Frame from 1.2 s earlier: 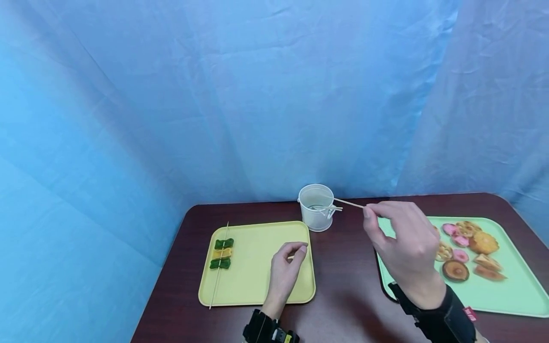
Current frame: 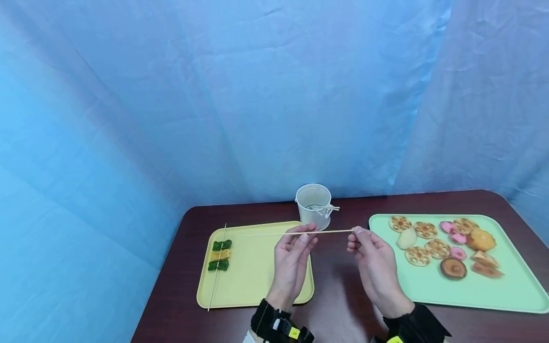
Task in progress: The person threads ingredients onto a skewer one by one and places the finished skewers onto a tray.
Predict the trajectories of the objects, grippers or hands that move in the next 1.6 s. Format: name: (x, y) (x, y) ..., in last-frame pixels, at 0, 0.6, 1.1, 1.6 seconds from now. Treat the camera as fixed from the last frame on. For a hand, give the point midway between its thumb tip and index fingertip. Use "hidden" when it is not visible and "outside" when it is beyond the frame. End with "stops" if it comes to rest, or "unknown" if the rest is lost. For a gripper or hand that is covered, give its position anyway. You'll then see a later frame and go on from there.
wooden skewer: (296, 233) (287, 227) (278, 230) (279, 233)
left hand: (308, 230) (300, 229) (291, 232) (284, 239)
right hand: (354, 228) (342, 239) (374, 237) (409, 240)

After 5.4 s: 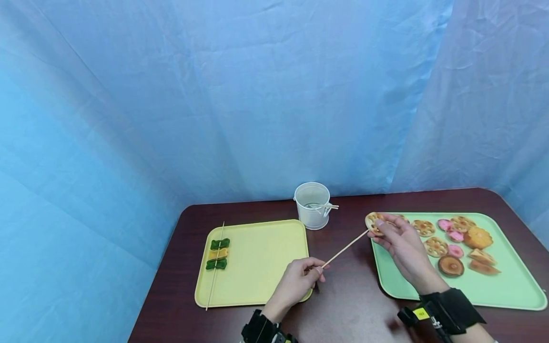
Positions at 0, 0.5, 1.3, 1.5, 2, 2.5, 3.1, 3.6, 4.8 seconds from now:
wooden skewer: (336, 255) (335, 258) (336, 258) (338, 257) (341, 255) (348, 250) (348, 248) (348, 248) (338, 251)
lotus root slice: (376, 224) (374, 227) (363, 231) (363, 232) (361, 231) (353, 241) (348, 247) (348, 247) (338, 251)
left hand: (326, 267) (326, 268) (330, 268) (331, 267) (338, 263) (345, 259) (346, 258) (345, 259) (332, 262)
right hand: (379, 219) (377, 221) (366, 226) (366, 227) (365, 228) (355, 237) (350, 243) (350, 245) (406, 228)

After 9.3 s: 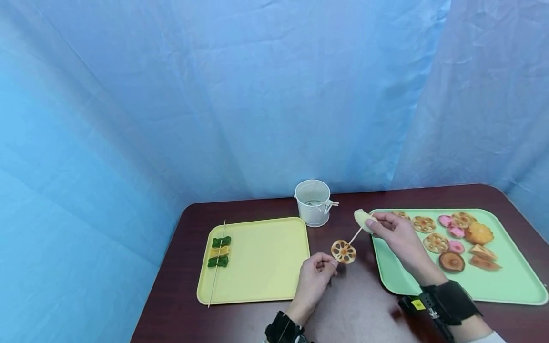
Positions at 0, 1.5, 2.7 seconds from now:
pale onion wedge: (365, 220) (353, 234) (350, 235)
right hand: (369, 218) (365, 223) (404, 217)

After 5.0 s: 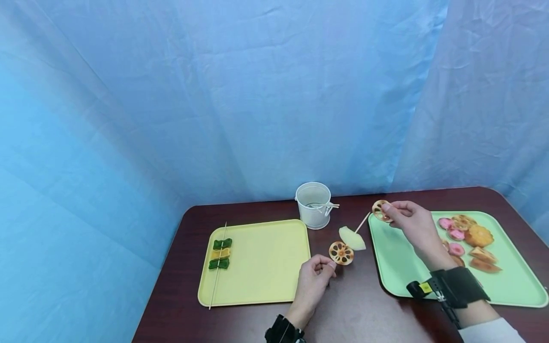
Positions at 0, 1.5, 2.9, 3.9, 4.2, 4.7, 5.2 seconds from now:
wooden skewer: (341, 252) (342, 254) (344, 253) (344, 253) (342, 251) (331, 250) (302, 252)
lotus root slice: (341, 252) (342, 254) (344, 253) (342, 255) (339, 253) (329, 253) (300, 254)
pale onion wedge: (353, 238) (354, 239) (355, 238) (353, 241) (351, 241) (343, 242) (313, 244)
lotus root slice: (383, 211) (374, 210) (364, 224) (363, 226) (361, 227) (356, 229) (326, 233)
left hand: (336, 264) (337, 264) (338, 266) (337, 265) (333, 263) (320, 262) (293, 263)
right hand: (387, 206) (377, 205) (368, 219) (367, 221) (368, 222) (367, 221) (376, 220)

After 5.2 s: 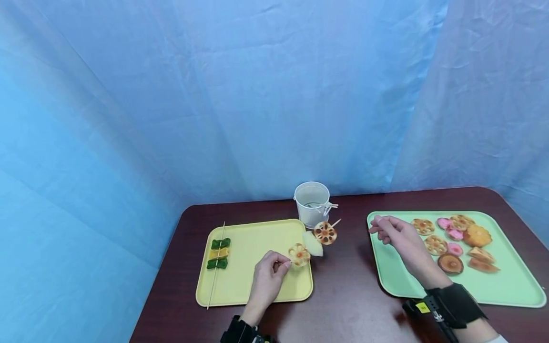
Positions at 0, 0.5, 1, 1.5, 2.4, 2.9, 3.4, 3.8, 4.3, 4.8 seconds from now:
wooden skewer: (301, 252) (274, 255) (251, 254) (239, 262) (235, 264) stops
lotus root slice: (298, 254) (272, 257) (250, 256) (240, 261) (236, 263) stops
pale onion wedge: (312, 244) (281, 243) (254, 240) (242, 247) stops
lotus root slice: (325, 233) (290, 229) (258, 225) (243, 233) stops
left hand: (291, 263) (267, 267) (249, 269) (240, 274) (233, 269) (264, 235) (300, 231) (300, 238) (296, 243) (296, 243)
right hand: (375, 220) (378, 224) (376, 224) (373, 224) (371, 226) (370, 228) (364, 230) (341, 223) (322, 214) (325, 211)

